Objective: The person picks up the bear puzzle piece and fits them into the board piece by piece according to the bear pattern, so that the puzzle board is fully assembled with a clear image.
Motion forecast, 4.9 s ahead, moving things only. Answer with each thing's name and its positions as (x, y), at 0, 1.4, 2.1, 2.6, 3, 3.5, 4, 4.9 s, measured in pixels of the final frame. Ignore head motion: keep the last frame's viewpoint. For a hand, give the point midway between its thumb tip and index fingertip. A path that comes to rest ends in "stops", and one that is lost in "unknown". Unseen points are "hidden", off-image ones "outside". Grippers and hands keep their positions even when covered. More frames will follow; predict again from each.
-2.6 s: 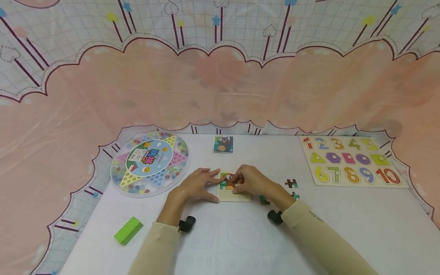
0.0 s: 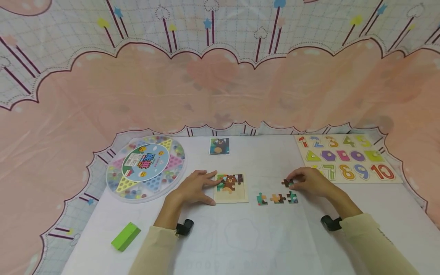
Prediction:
dark brown jigsaw piece: (288, 183) (247, 180) (240, 185) stops
right hand: (282, 184) (245, 181) (234, 187) (235, 188) (235, 189) (236, 188) (246, 182) (255, 199)

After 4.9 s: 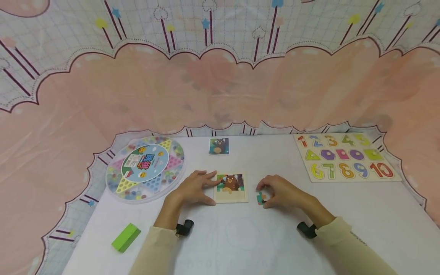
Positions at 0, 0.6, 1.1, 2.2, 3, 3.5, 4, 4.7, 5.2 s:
teal and orange corner jigsaw piece: (261, 199) (262, 198) (261, 199) (245, 188) (223, 193) stops
right hand: (255, 199) (255, 200) (254, 202) (241, 190) (220, 195) (216, 197) stops

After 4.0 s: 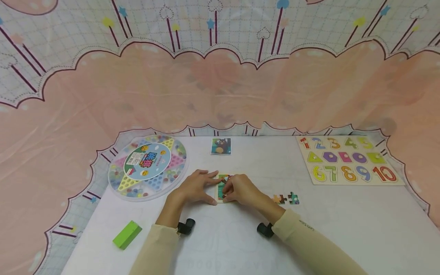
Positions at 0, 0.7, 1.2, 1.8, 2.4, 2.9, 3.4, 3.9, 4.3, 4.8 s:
orange and brown jigsaw piece: (279, 199) (279, 199) (279, 199) (279, 199) (279, 199) (279, 199) (279, 199) (279, 198) (278, 197) (270, 186)
right hand: (218, 198) (218, 195) (218, 197) (224, 193) (256, 191) (272, 199) (272, 200) (272, 201) (272, 200) (266, 189)

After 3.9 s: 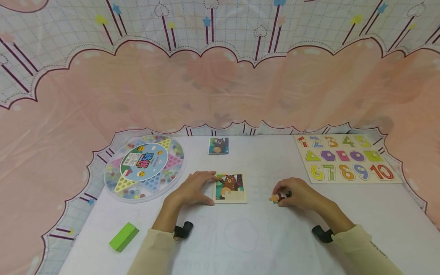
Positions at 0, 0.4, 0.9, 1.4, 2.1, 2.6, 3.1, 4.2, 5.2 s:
orange and brown jigsaw piece: (277, 198) (277, 197) (268, 186) (252, 188) (231, 192) (228, 193) stops
right hand: (270, 200) (271, 199) (264, 189) (248, 190) (228, 193) (224, 196) (224, 197) (225, 196) (246, 191)

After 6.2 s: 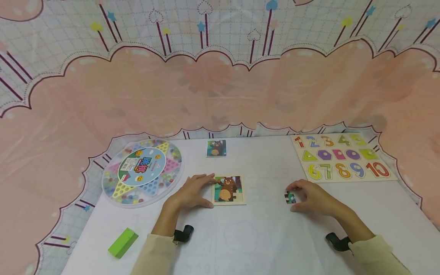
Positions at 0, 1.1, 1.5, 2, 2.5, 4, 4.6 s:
teal and brown corner jigsaw piece: (290, 198) (289, 198) (287, 193) (272, 190) (252, 193) (238, 196) (238, 196)
right hand: (282, 199) (281, 198) (281, 194) (268, 192) (247, 194) (233, 199) (234, 198)

